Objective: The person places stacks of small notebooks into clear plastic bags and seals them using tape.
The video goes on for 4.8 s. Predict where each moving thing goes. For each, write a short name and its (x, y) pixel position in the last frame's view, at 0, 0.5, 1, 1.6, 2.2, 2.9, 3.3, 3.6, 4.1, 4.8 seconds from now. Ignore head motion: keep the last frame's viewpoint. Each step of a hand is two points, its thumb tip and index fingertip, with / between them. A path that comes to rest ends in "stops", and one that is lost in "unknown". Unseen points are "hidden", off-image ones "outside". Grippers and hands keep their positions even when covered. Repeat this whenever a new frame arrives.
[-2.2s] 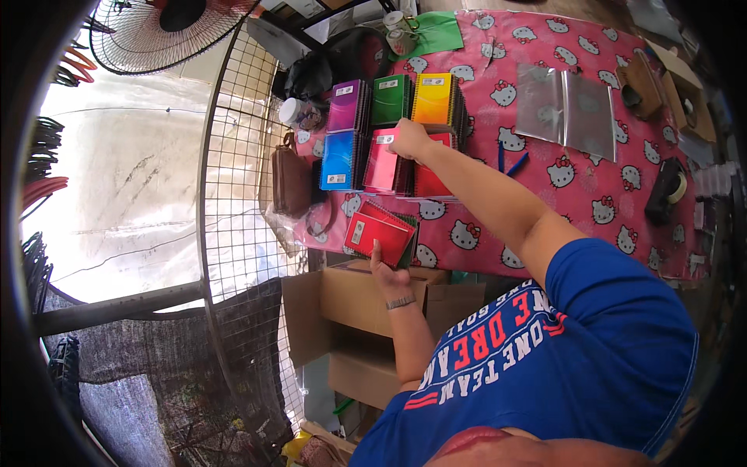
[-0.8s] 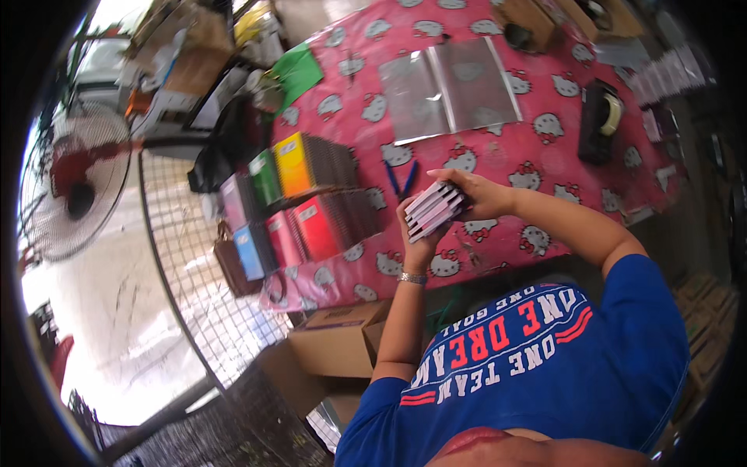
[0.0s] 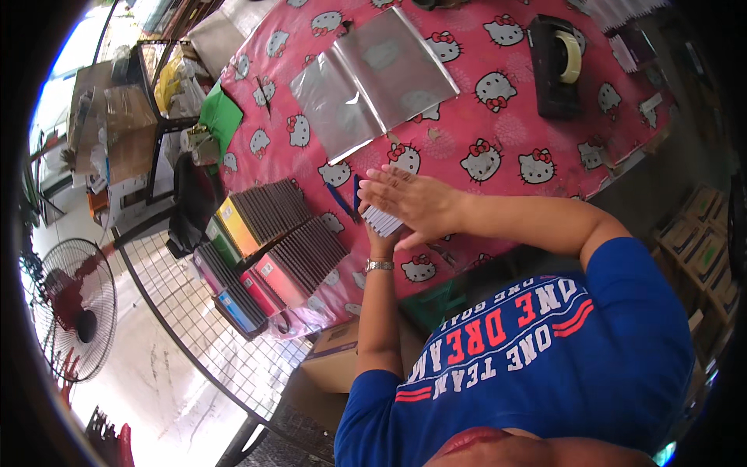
stack of small spiral notebooks: (383, 216) (501, 137) (510, 136) (523, 140) (447, 179) (454, 185) (459, 178) (457, 186) (457, 175) (453, 164)
blue spiral notebook: hidden hidden hidden (560, 158) (456, 188) (474, 200) (478, 186) (475, 197) (485, 195) (481, 174)
clear plastic bag: hidden (402, 64) (395, 80) (477, 203) (460, 207) (456, 187) (441, 150) (438, 165) (476, 158) (469, 156)
left hand: (405, 216)/(386, 198) (425, 99)/(413, 94) (337, 95)/(348, 93) (463, 225)/(468, 210) (479, 243)/(479, 232) (442, 189)/(429, 182) (443, 186)/(435, 186) (440, 177)/(410, 148) (445, 188)/(438, 165) (442, 181)/(441, 175)
right hand: (401, 234)/(368, 189) (502, 154)/(512, 119) (512, 150)/(524, 119) (528, 138)/(546, 115) (453, 162)/(477, 159) (469, 170)/(467, 164) (421, 126)/(419, 122) (437, 153)/(429, 148) (460, 175)/(455, 162) (447, 227)/(441, 185)

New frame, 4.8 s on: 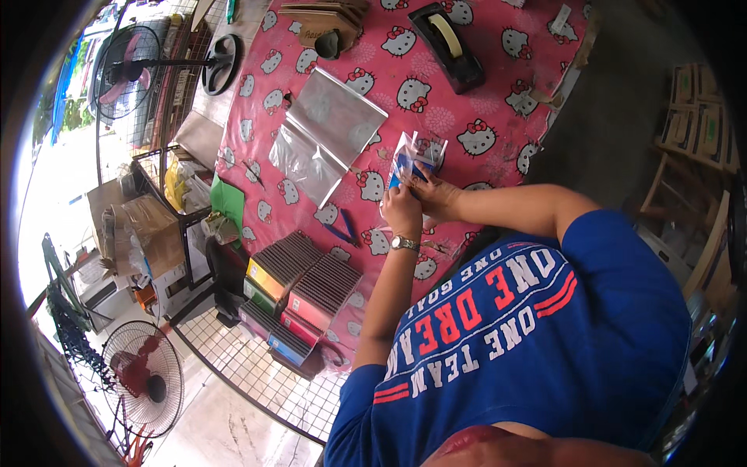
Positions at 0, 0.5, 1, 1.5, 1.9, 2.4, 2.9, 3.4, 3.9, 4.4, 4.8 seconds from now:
stack of small spiral notebooks: (411, 173) (411, 177) (408, 183) (405, 190) (408, 189) (409, 208) (414, 209) (407, 211) (407, 206) (411, 200) (414, 203)
blue spiral notebook: (409, 175) (411, 177) (408, 183) (405, 190) (408, 189) hidden hidden hidden hidden hidden hidden
clear plastic bag: (417, 161) (415, 164) (414, 178) (405, 190) (408, 189) (409, 206) (414, 206) (404, 205) (406, 203) (410, 198) (414, 203)
left hand: (407, 190)/(405, 186) (425, 193)/(403, 182) (410, 208)/(403, 189) (418, 206)/(410, 194) (436, 206)/(417, 190) (394, 222)/(392, 194) (401, 209)/(397, 197) (411, 232)/(412, 214) (406, 215)/(395, 210) (406, 214)/(395, 198) (407, 212)/(399, 199)
right hand: (427, 226)/(407, 194) (470, 66)/(472, 71) (460, 117)/(459, 113) (421, 190)/(421, 175) (406, 172)/(396, 159) (422, 190)/(408, 187) (415, 204)/(405, 196) (438, 224)/(426, 213) (434, 118)/(436, 116) (479, 101)/(479, 99) (407, 204)/(399, 179)

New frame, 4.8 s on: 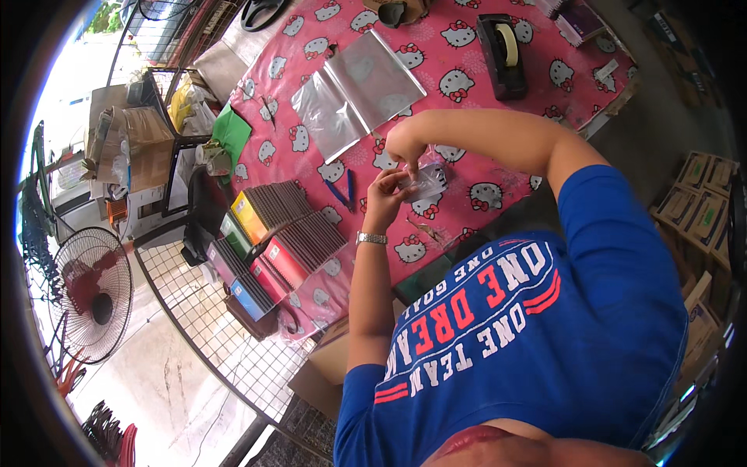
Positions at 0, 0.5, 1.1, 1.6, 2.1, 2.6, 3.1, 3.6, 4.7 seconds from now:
left hand: (416, 190)/(412, 175) (414, 226)/(408, 210) (406, 192)/(401, 175) (405, 193)/(413, 172) (410, 190)/(413, 167) (421, 183)/(419, 170) (416, 184)/(407, 172) (415, 184)/(412, 175) (422, 188)/(411, 189)
right hand: (418, 182)/(417, 157) (414, 198)/(394, 176) (434, 184)/(428, 161) (435, 182)/(414, 168) (435, 180)/(429, 158) (450, 214)/(431, 205) (426, 181)/(427, 168) (429, 177)/(420, 168) (429, 154)/(430, 150)

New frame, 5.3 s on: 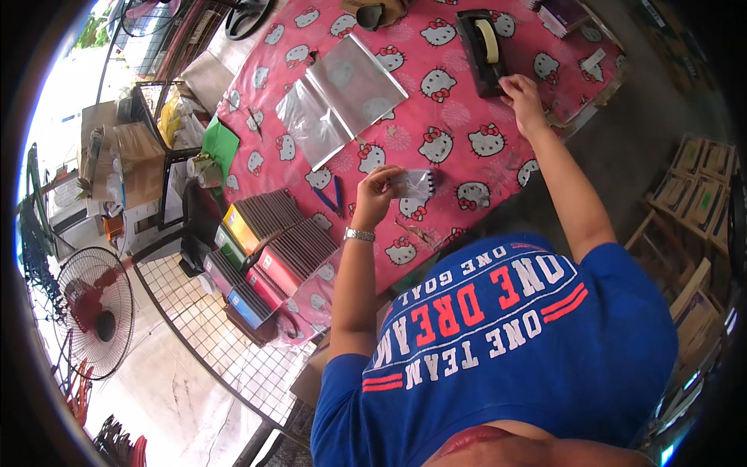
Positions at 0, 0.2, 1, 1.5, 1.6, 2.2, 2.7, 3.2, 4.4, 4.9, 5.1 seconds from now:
stack of small spiral notebooks: (413, 183) (417, 182) (415, 183) (501, 68) (560, 20) (566, 18) (559, 16) stops
clear plastic bag: (413, 183) (417, 182) (415, 183) (501, 68) (560, 20) (566, 18) (559, 16) stops
stack of small spiral notebooks: hidden hidden hidden hidden hidden hidden hidden hidden (297, 300) (321, 312) (312, 323)
green spiral notebook: hidden hidden hidden hidden hidden hidden (223, 241) (223, 241) (258, 286) (321, 314) hidden
red spiral notebook: hidden hidden hidden hidden hidden hidden (274, 270) (274, 270) (274, 270) (273, 307) (303, 334)
left hand: (401, 188)/(404, 170) (402, 185)/(406, 169) (406, 187)/(407, 169) (440, 130)/(430, 99) (433, 136)/(426, 110) (386, 230)/(384, 224) (249, 286)/(248, 279) (223, 268)/(219, 268) (281, 321)/(280, 299) (306, 330)/(307, 312) (301, 340)/(300, 319)
right hand: (503, 85)/(502, 88) (493, 108)/(491, 106) (420, 167)/(435, 161) (518, 77)/(529, 58) (576, 21)/(581, 26) (595, 15)/(594, 23) (507, 30)/(510, 21) (229, 229)/(231, 222) (244, 282)/(240, 259) (277, 298)/(274, 275) (268, 290)/(262, 267)

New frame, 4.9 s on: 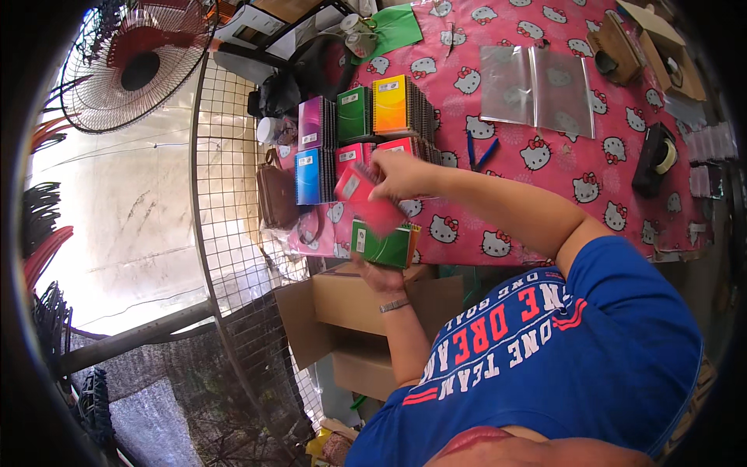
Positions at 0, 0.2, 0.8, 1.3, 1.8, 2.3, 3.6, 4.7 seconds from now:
stack of small spiral notebooks: (384, 243) (371, 246) (367, 242) (398, 247) (422, 253) (449, 246) (526, 180) (622, 181)
red spiral notebook: (369, 198) (364, 250) hidden hidden hidden hidden hidden hidden
pink spiral notebook: (349, 159) (349, 159) (347, 235) (384, 244) (416, 252) hidden hidden hidden
blue spiral notebook: (308, 176) (308, 176) (308, 176) (316, 212) (289, 171) (449, 240) hidden hidden
left hand: (357, 248)/(366, 232) (348, 255)/(357, 233) (330, 264)/(348, 234) (382, 257)/(392, 240) (403, 259)/(410, 246) (398, 248)/(426, 220) (532, 190)/(522, 161) (563, 120)/(559, 121)
right hand: (370, 194)/(380, 170) (351, 180)/(365, 154) (331, 212)/(318, 193) (329, 207)/(315, 205) (294, 203)/(297, 201) (417, 207)/(404, 207) (537, 191)/(544, 156) (613, 190)/(635, 176)

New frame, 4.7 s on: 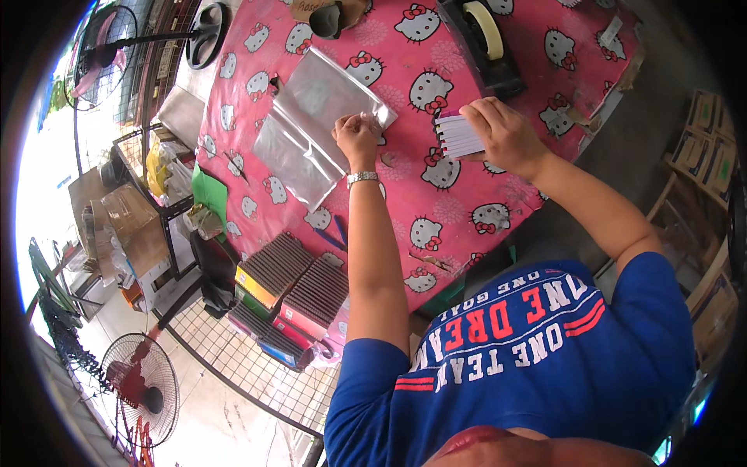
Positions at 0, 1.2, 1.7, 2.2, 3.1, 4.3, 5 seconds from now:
stack of small spiral notebooks: (460, 135) (445, 161) (410, 190) (408, 197) (414, 187) (413, 176) (405, 182)
blue spiral notebook: hidden (446, 174) (409, 192) (407, 201) (412, 189) (414, 178) (405, 184)
clear plastic bag: (338, 103) (457, 211) (442, 211) (423, 225) (387, 178) (416, 164) (409, 177)
left hand: (368, 115)/(368, 117) (455, 234)/(446, 229) (463, 244)/(460, 236) (418, 241)/(418, 240) (406, 200)/(370, 182) (407, 190)/(406, 187) (412, 208)/(397, 187)
right hand: (461, 154)/(469, 111) (449, 136)/(471, 131) (403, 167)/(434, 164) (422, 218)/(408, 182) (366, 156)/(363, 153) (429, 231)/(408, 201) (503, 82)/(501, 84)

